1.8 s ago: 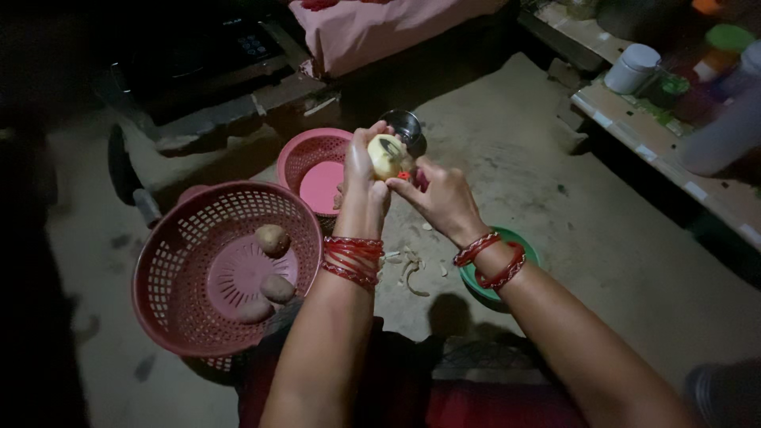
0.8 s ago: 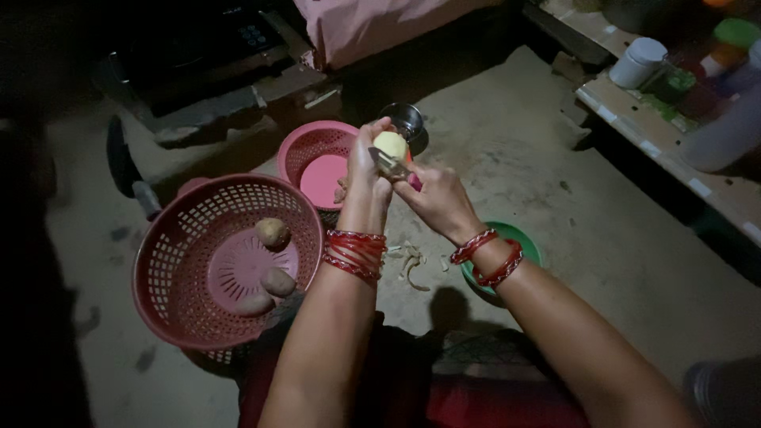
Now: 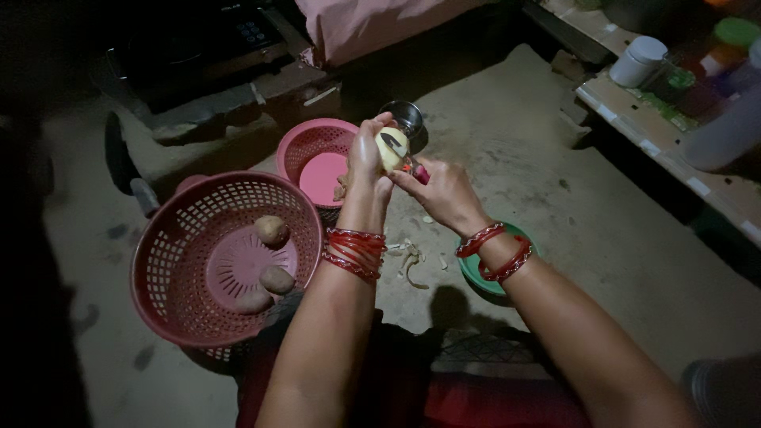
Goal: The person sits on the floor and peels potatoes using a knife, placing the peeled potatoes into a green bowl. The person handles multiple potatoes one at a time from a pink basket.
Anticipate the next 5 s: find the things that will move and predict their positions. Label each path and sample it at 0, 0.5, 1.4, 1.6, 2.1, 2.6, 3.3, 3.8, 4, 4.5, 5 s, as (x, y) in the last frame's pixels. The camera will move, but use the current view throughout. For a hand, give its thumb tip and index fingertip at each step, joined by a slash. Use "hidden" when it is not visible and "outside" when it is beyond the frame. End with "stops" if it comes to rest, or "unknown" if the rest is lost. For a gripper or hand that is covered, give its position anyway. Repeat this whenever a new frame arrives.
pink-handled peeler knife: (407, 158) (420, 155) (436, 134) (451, 130) (435, 146) (442, 141) (444, 138) (438, 144) (446, 137) (436, 138) (431, 145)
small peeled potato: (392, 149) (390, 148) (408, 164) (406, 163) (395, 156) (401, 163) (405, 162) (407, 153) (415, 141) (412, 150) (414, 148)
left hand: (378, 124)/(388, 115) (376, 122)/(386, 113) (418, 130)/(422, 137) (416, 138)/(414, 140) (379, 128)/(396, 130) (399, 135)/(416, 130) (396, 137)/(413, 133) (397, 132)/(407, 128) (401, 112)/(414, 127) stops
right hand: (393, 173)/(412, 181) (393, 171)/(418, 175) (446, 157)/(444, 132) (451, 150)/(454, 134) (413, 163)/(428, 161) (425, 156)/(434, 155) (432, 146)/(441, 160) (418, 158)/(426, 155) (436, 146)/(438, 162) (426, 150)/(438, 162) (407, 168)/(435, 171)

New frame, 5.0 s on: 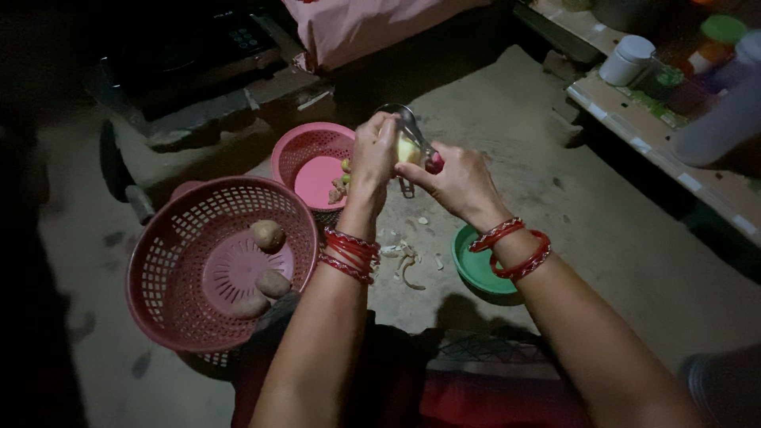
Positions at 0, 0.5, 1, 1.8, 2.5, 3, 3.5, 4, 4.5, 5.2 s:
pink-handled peeler knife: (423, 146) (430, 149) (424, 144) (424, 147) (419, 165) (473, 178) (513, 269) (496, 273) (415, 229) (381, 234)
small peeled potato: (407, 150) (399, 144) (387, 151) (408, 173) (412, 182) (453, 188) (496, 271) (477, 268) stops
left hand: (392, 118)/(407, 125) (382, 115)/(393, 126) (375, 117)/(388, 132) (410, 144)/(418, 150) (394, 138)/(405, 160) (395, 197)/(394, 189) (408, 232)/(397, 229) (401, 227)/(397, 223) (228, 274)/(217, 279) (279, 301)/(258, 299)
right hand: (400, 169)/(428, 172) (396, 165)/(428, 171) (433, 165)/(433, 145) (441, 162)/(430, 134) (405, 192)/(422, 181) (452, 186)/(465, 198) (489, 267)/(498, 282) (487, 258)/(488, 266) (406, 238)/(412, 246) (373, 243)/(381, 252)

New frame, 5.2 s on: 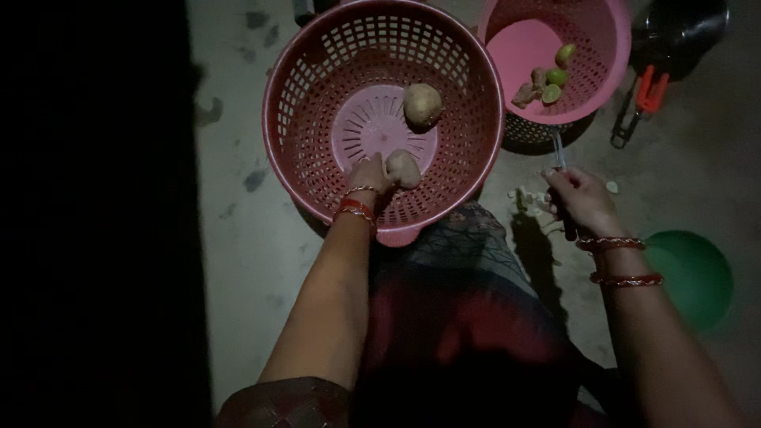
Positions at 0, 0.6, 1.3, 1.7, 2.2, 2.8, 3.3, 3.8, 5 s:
pink-handled peeler knife: (562, 166) (580, 171) outside outside outside outside (750, 97) outside outside
large oval potato: (403, 169) (426, 158) outside outside outside outside outside outside outside
left hand: (399, 179)/(379, 165) (429, 153)/(413, 138) outside outside outside outside (714, 18)/(736, 32) (759, 10)/outside (760, 30)/outside
right hand: (546, 173)/(546, 187) (565, 183)/(567, 190) outside outside outside (728, 136)/outside (721, 117)/(733, 132) (755, 116)/outside outside

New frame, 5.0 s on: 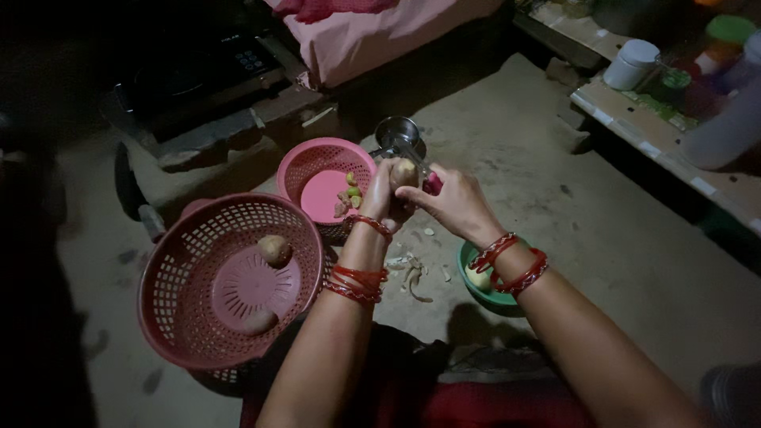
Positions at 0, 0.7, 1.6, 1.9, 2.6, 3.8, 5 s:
pink-handled peeler knife: (423, 170) (412, 176) (431, 170) (419, 169) (406, 181) (424, 176) (392, 204)
left hand: (396, 156)/(414, 169) (389, 150)/(407, 163) (395, 143)/(429, 164) (392, 140)/(425, 171) (385, 152)/(408, 170) (381, 145)/(407, 151) (376, 148)/(396, 156)
right hand: (398, 194)/(427, 192) (398, 193)/(428, 188) (404, 180)/(433, 182) (408, 182)/(435, 191) (395, 194)/(423, 198) (399, 199)/(423, 198) (386, 212)/(408, 210)

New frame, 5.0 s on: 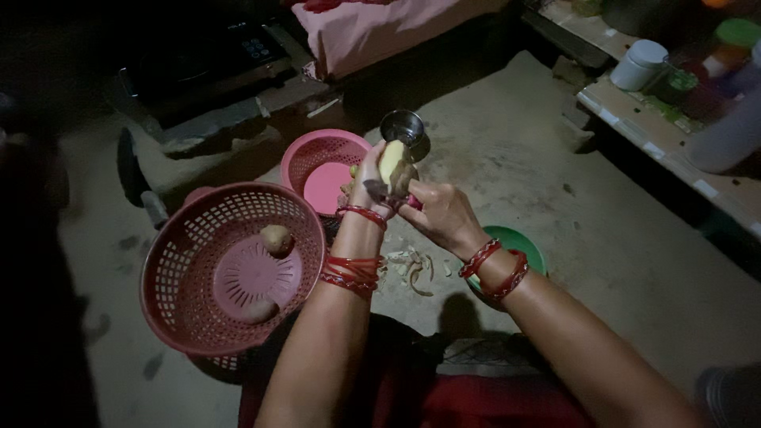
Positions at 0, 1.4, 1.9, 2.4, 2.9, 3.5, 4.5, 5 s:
pink-handled peeler knife: (396, 196) (423, 162) (415, 177) (427, 167) (439, 153) (420, 166) (395, 189) (426, 166)
left hand: (381, 139)/(401, 147) (390, 140)/(409, 144) (385, 141)/(406, 137) (374, 140)/(395, 130) (380, 144)/(401, 139) (381, 144)/(406, 139) (375, 140)/(396, 133) (384, 145)/(405, 143)
right hand: (390, 204)/(412, 203) (391, 204)/(421, 166) (394, 198)/(418, 185) (402, 172)/(414, 157) (420, 156)/(436, 178) (393, 198)/(416, 172) (385, 199)/(406, 197) (396, 202)/(431, 181)

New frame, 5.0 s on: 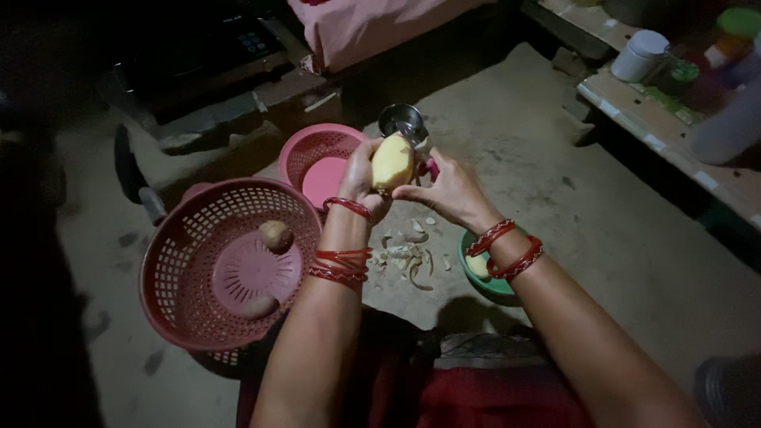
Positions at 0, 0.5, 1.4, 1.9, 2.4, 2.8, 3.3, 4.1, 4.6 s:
pink-handled peeler knife: (424, 162) (401, 173) (424, 159) (408, 166) (435, 153) (409, 172) (401, 172) (405, 168) (392, 179)
large oval potato: (392, 163) (384, 161) (386, 164) (382, 160) (390, 164) (376, 161) stops
left hand: (381, 140)/(403, 138) (369, 142)/(387, 131) (381, 140)/(405, 139) (371, 137)/(393, 129) (379, 138)/(402, 132) (360, 136)/(373, 137) (356, 148)/(378, 143) (359, 141)/(373, 137) (356, 141)/(365, 141)
right hand: (394, 198)/(429, 177) (386, 187)/(405, 183) (395, 186)/(421, 180) (398, 177)/(407, 178) (418, 163)/(426, 175) (388, 193)/(414, 191) (382, 186)/(405, 184) (379, 189)/(405, 180) (390, 185)/(407, 183)

